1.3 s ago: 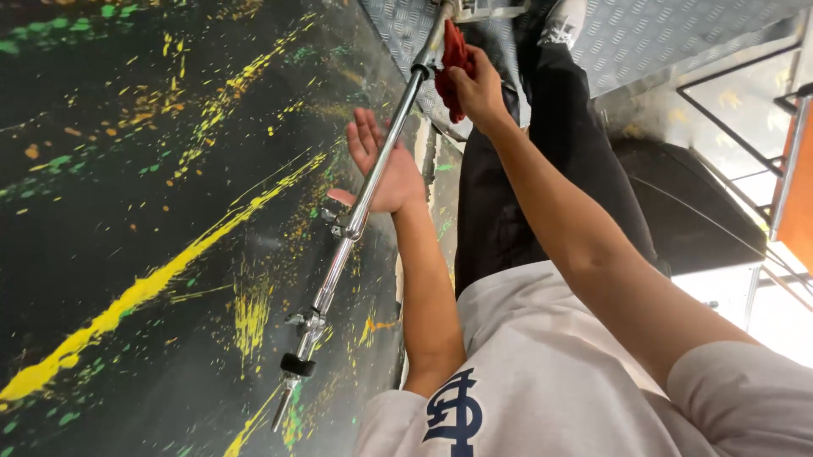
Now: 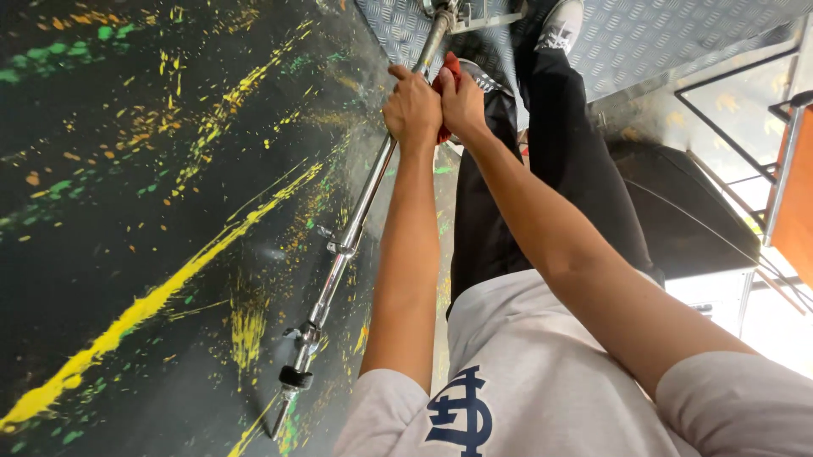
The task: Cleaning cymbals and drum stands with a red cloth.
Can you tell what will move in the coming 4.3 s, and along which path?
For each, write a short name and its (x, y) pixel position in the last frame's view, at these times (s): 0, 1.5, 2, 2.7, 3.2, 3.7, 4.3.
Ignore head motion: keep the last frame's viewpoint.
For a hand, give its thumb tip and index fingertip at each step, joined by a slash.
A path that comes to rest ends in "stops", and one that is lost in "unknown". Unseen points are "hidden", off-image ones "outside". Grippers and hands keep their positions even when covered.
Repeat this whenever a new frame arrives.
red cloth: (447, 84) outside outside outside outside (474, 23) (366, 264)
left hand: (420, 73)/(387, 68) (467, 4)/outside (462, 39)/(407, 11) (457, 20)/outside outside (456, 136)/(435, 136) (333, 271)/(314, 260)
right hand: (445, 69)/(450, 81) outside outside outside outside (502, 3)/outside (394, 263)/(328, 238)

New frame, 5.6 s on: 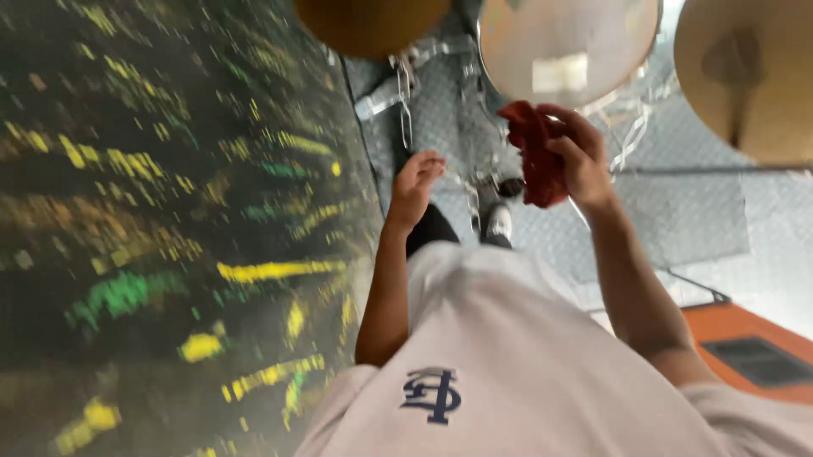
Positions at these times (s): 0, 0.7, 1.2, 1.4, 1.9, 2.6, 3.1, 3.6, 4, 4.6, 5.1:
red cloth: (536, 152) (465, 105) (458, 77) (451, 52) (411, 16) outside outside outside outside outside outside
brass hi-hat cymbal: (371, 15) (371, 15) (371, 15) (371, 15) (371, 15) (371, 15) outside outside outside outside outside
left hand: (436, 162)/(439, 151) (449, 107)/(465, 90) (437, 53)/(440, 46) (411, 27)/(411, 25) outside outside outside outside outside outside outside
right hand: (555, 139)/(545, 110) (480, 91)/(489, 54) (533, 71)/(526, 59) (525, 51)/(516, 35) (491, 53)/(486, 30) outside outside outside outside outside outside

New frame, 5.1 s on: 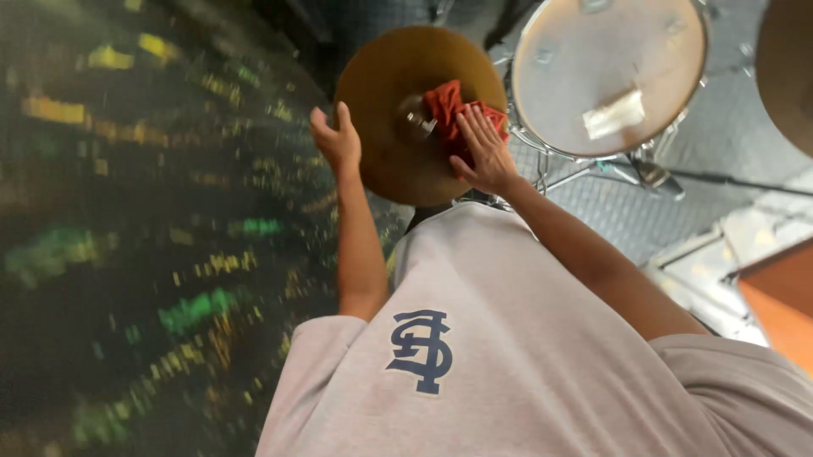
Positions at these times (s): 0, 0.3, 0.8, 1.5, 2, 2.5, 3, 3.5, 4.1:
red cloth: (460, 118) (440, 158) (367, 111) (455, 133) (420, 63) (395, 68) (415, 93) (465, 148) (480, 113)
brass hi-hat cymbal: (419, 117) (419, 126) (409, 121) (413, 124) (396, 111) (403, 100) (419, 107) (427, 119) (422, 122)
left hand: (343, 103)/(331, 118) (347, 156)/(338, 151) (330, 163)/(341, 149) (362, 142)/(338, 147) (370, 101)/(322, 101) (376, 93)/(332, 79) (387, 88)/(347, 65) (390, 86)/(340, 55) (386, 123)/(325, 120)
right hand: (451, 161)/(460, 115) (439, 196)/(425, 158) (356, 133)/(349, 93) (476, 144)/(463, 119) (402, 79)/(400, 28) (400, 71)/(381, 42) (423, 107)/(395, 85) (485, 161)/(462, 131) (473, 127)/(498, 90)

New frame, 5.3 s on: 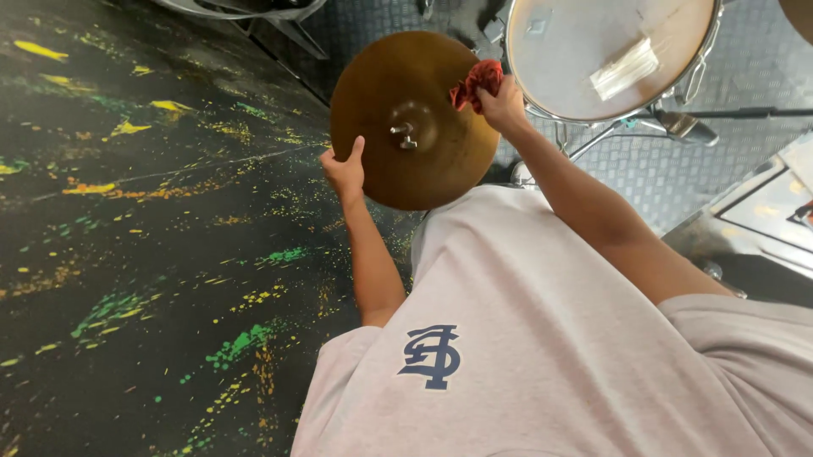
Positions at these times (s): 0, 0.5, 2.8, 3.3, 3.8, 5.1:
red cloth: (478, 84) (490, 67) (428, 47) (489, 9) outside (423, 28)
brass hi-hat cymbal: (414, 122) (409, 120) hidden (366, 26) (391, 35) (353, 25)
left hand: (360, 137)/(338, 149) (415, 114)/(398, 78) unknown
right hand: (479, 89)/(497, 84) (491, 73)/(501, 56) (436, 48)/(426, 47) (497, 17)/(481, 1) outside (429, 26)/(431, 14)

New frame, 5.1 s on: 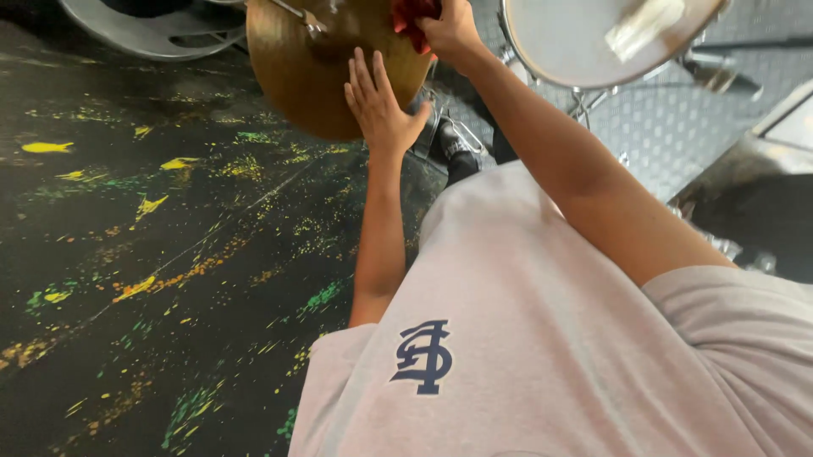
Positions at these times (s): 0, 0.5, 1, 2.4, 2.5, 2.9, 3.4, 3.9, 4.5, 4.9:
red cloth: (413, 19) (440, 21) (458, 37) (437, 27) (445, 23) (443, 2) outside outside outside outside
brass hi-hat cymbal: (338, 41) (315, 33) (321, 49) (335, 43) (339, 45) (342, 45) (340, 36) (358, 56) stops
left hand: (421, 93)/(372, 47) (367, 67)/(347, 13) (382, 46)/(364, 9) (397, 87)/(367, 34) (403, 95)/(367, 38) (414, 100)/(377, 41) (403, 102)/(369, 44) (390, 91)/(377, 68) (476, 34)/(469, 11) (553, 13)/outside
right hand: (419, 16)/(418, 2) outside (463, 14)/(456, 7) (433, 8)/(429, 7) (439, 13)/(437, 13) (434, 5)/outside (431, 2)/outside outside outside (562, 1)/outside

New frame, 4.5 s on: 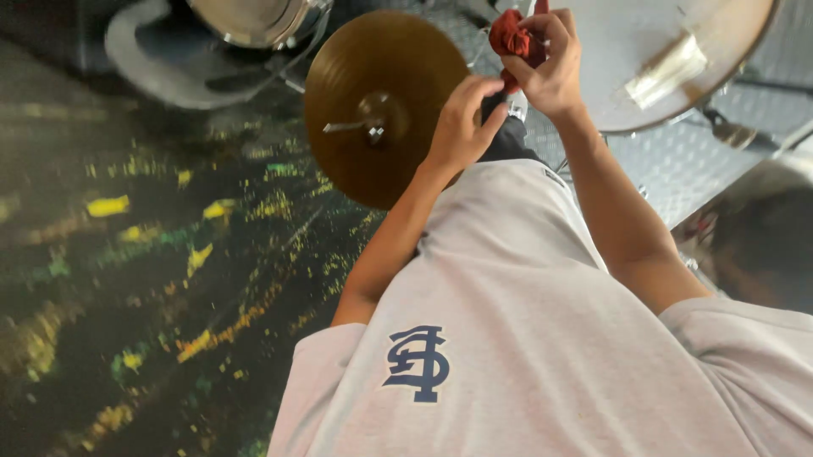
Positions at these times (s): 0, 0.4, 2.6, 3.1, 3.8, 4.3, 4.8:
red cloth: (514, 42) (607, 38) hidden (630, 75) (520, 40) (447, 63) (450, 63)
left hand: (506, 106)/(500, 86) (582, 71)/(578, 12) outside (601, 78)/(579, 56) (506, 79)/(503, 64) (328, 164)/(325, 176) (331, 139)/(328, 148)
right hand: (510, 54)/(525, 25) (591, 63)/(613, 31) unknown

